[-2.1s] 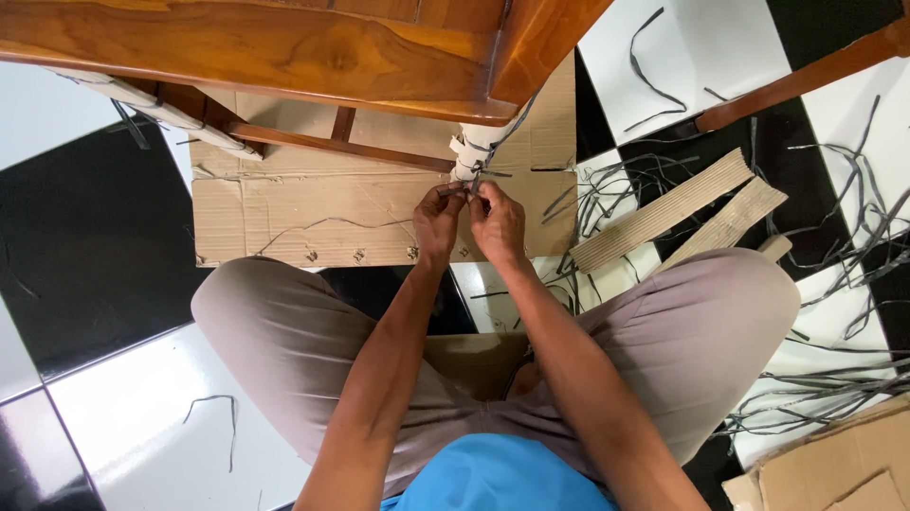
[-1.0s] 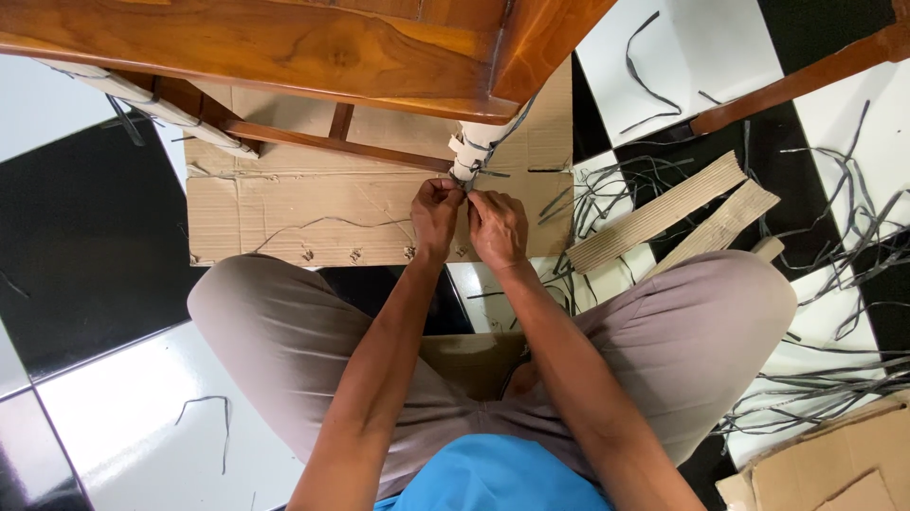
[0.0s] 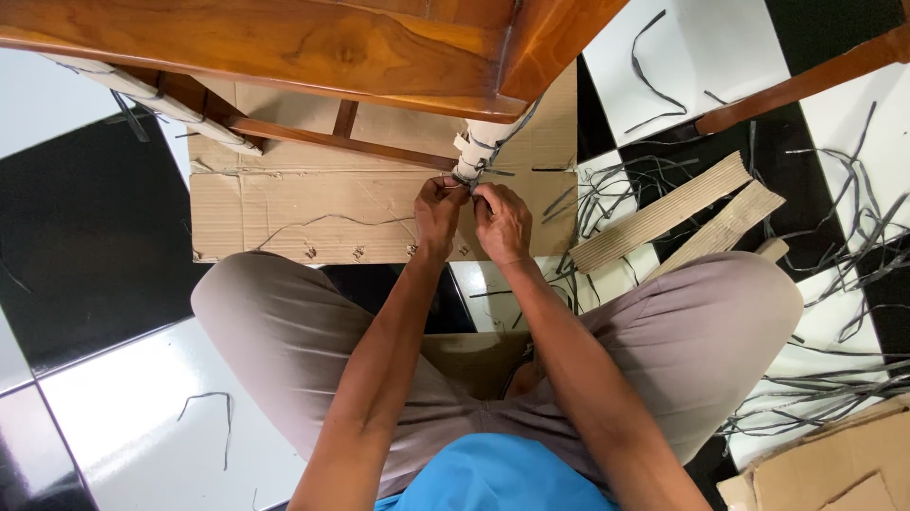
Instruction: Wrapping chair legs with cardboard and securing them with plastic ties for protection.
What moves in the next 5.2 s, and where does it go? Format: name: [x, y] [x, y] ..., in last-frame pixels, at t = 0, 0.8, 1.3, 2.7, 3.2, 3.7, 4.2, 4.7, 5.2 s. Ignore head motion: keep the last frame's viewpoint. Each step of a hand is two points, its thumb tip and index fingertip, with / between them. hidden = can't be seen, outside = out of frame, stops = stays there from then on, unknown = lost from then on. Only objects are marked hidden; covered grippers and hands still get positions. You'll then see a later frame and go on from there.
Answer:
gray plastic tie: [468, 183] [478, 179] [481, 177] [479, 174] [508, 149] stops
gray plastic tie: hidden hidden hidden hidden hidden [566, 236] [572, 244] [546, 237] [543, 209]
left hand: [464, 188]/[456, 182] [466, 192]/[458, 185] [468, 193]/[469, 189] [467, 185]/[466, 187] [489, 214]/[487, 207] [512, 230]/[514, 223] [516, 237]/[519, 232] [543, 238]/[549, 235] [509, 199]/[508, 198]
right hand: [478, 198]/[473, 195] [482, 210]/[478, 190] [479, 194]/[479, 192] [515, 169]/[518, 166] [565, 194]/[564, 190] [574, 253]/[571, 236] [568, 269]/[570, 259] [553, 249]/[553, 242] [584, 218]/[590, 220]

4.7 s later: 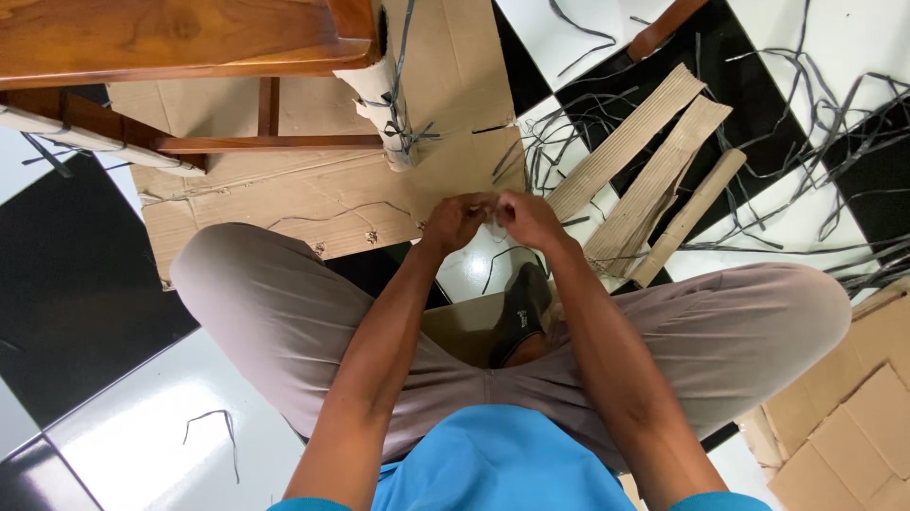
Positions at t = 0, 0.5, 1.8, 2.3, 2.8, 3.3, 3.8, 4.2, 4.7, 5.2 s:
gray plastic tie: [492, 210] [483, 184] [459, 142] [434, 174] [433, 173] [423, 175] [407, 162] [418, 167] [423, 171] [427, 172]
left hand: [487, 212]/[494, 207] [448, 183]/[448, 182] [421, 176]/[408, 163] [420, 175]/[415, 157] [416, 175]/[418, 169] [408, 174]/[412, 176] [406, 181]/[408, 179] [418, 180]/[418, 179] [430, 186]/[428, 186] [432, 192]/[430, 190]
right hand: [503, 219]/[502, 213] [523, 181]/[532, 181] [508, 154]/[502, 156] [477, 167]/[478, 173] [477, 169]/[486, 172] [457, 175]/[457, 172] [449, 149]/[444, 149] [439, 193]/[424, 182] [438, 213]/[429, 209] [440, 177]/[439, 171]

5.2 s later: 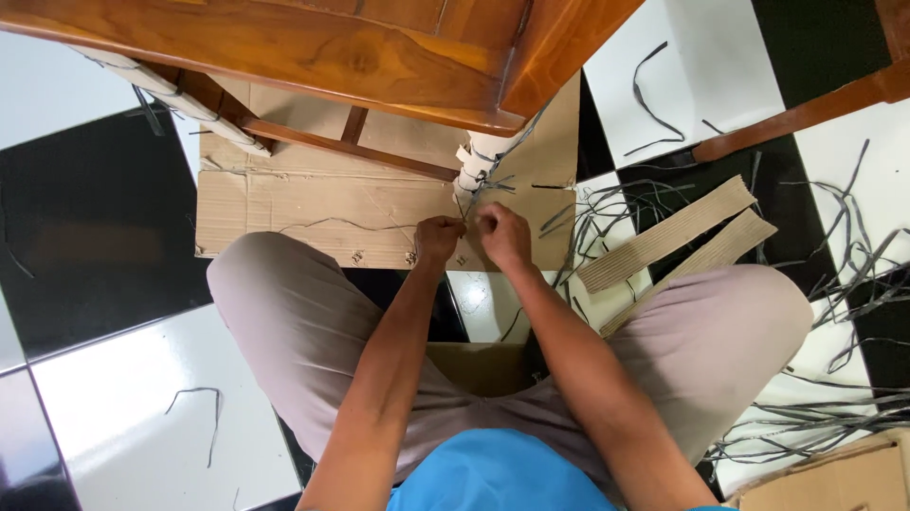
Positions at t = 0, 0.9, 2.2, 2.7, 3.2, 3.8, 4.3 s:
left hand: [462, 229]/[460, 226] [460, 221]/[462, 217] [459, 193]/[463, 202] [460, 220]/[458, 222] [446, 213]/[446, 219] [454, 218]/[464, 217] [463, 215]/[465, 213]
right hand: [479, 222]/[479, 215] [477, 219]/[470, 210] [480, 217]/[474, 214] [484, 213]/[481, 206] [499, 200]/[501, 203] [481, 211]/[477, 204] [484, 212]/[473, 208]

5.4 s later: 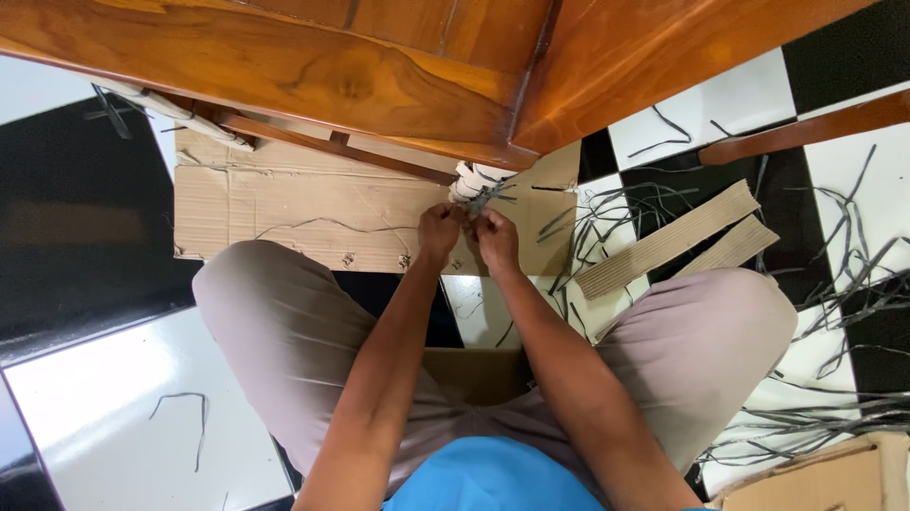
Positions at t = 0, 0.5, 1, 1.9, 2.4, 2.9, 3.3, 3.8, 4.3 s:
wooden chair: [391, 80] [391, 80] [391, 80] [391, 80] [391, 80] [391, 80] [391, 80] [358, 85] [366, 71]
gray plastic tie: [468, 209] [469, 209] [467, 211] [474, 208] [479, 212] [479, 224] [470, 275] stops
left hand: [460, 207]/[462, 213] [464, 210]/[464, 211] [460, 208]/[458, 208] [448, 216]/[447, 223] [463, 221]/[459, 218] [457, 230]/[458, 221] [414, 188]/[424, 198] [258, 138]/[230, 64] [220, 83]/[220, 5]
right hand: [475, 221]/[469, 218] [480, 216]/[475, 210] [474, 222]/[468, 216] [483, 210]/[496, 207] [495, 214]/[499, 211] [529, 211]/[525, 214] [618, 158]/[608, 146] [493, 173]/[575, 105] [503, 129]/[546, 77]

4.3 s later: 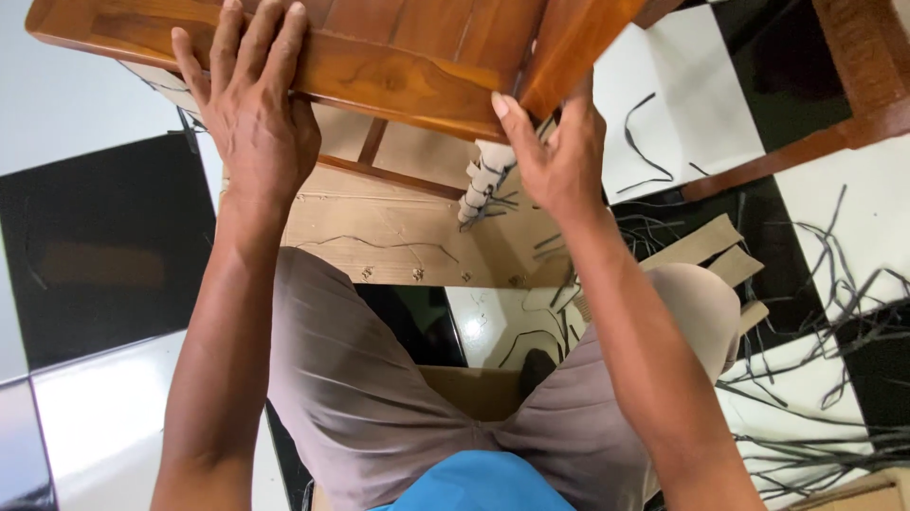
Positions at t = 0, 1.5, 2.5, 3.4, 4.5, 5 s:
wooden chair: [391, 78] [378, 47] [399, 62] stops
long curved gray plastic tie: [636, 149] [636, 149] [636, 149] [636, 149] [636, 149] [645, 168]
left hand: [286, 67]/[301, 5] [115, 42]/[127, 74] [505, 272]/[510, 249] [483, 305]/[492, 277] [498, 308]/[502, 278] [501, 307]/[510, 277]
right hand: [505, 100]/[537, 60] [578, 34]/[594, 2] [581, 260]/[580, 253] [580, 234]/[589, 207] [587, 234]/[591, 235] [596, 228]/[610, 223]

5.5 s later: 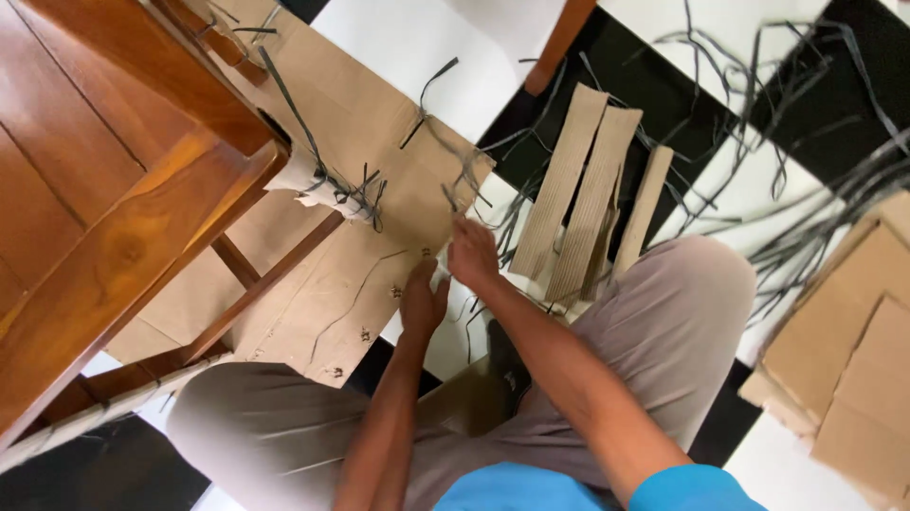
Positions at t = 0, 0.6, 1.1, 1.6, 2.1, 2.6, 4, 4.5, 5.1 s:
rolled cardboard strip: [643, 209] [643, 209] [610, 221] [598, 222] [495, 205] [371, 288] [196, 420] [242, 329] [217, 359]
long curved gray plastic tie: [441, 139] [426, 242] [441, 250] [436, 220] [436, 220] [436, 220] [436, 220] [436, 220] hidden
left hand: [446, 280]/[434, 263] [455, 297]/[463, 291] [471, 319]/[484, 306] [479, 311]/[494, 295] [474, 303]/[472, 275] [399, 296]/[384, 281] [227, 397]/[223, 386] [156, 470]/[146, 449] [197, 398]/[193, 371]
right hand: [451, 242]/[452, 219] [462, 344]/[458, 346] [575, 282]/[604, 280] [563, 282]/[573, 284] [524, 290]/[530, 277] [452, 312]/[450, 300] [267, 425]/[287, 387] [281, 304]/[279, 265] [247, 340]/[252, 306]

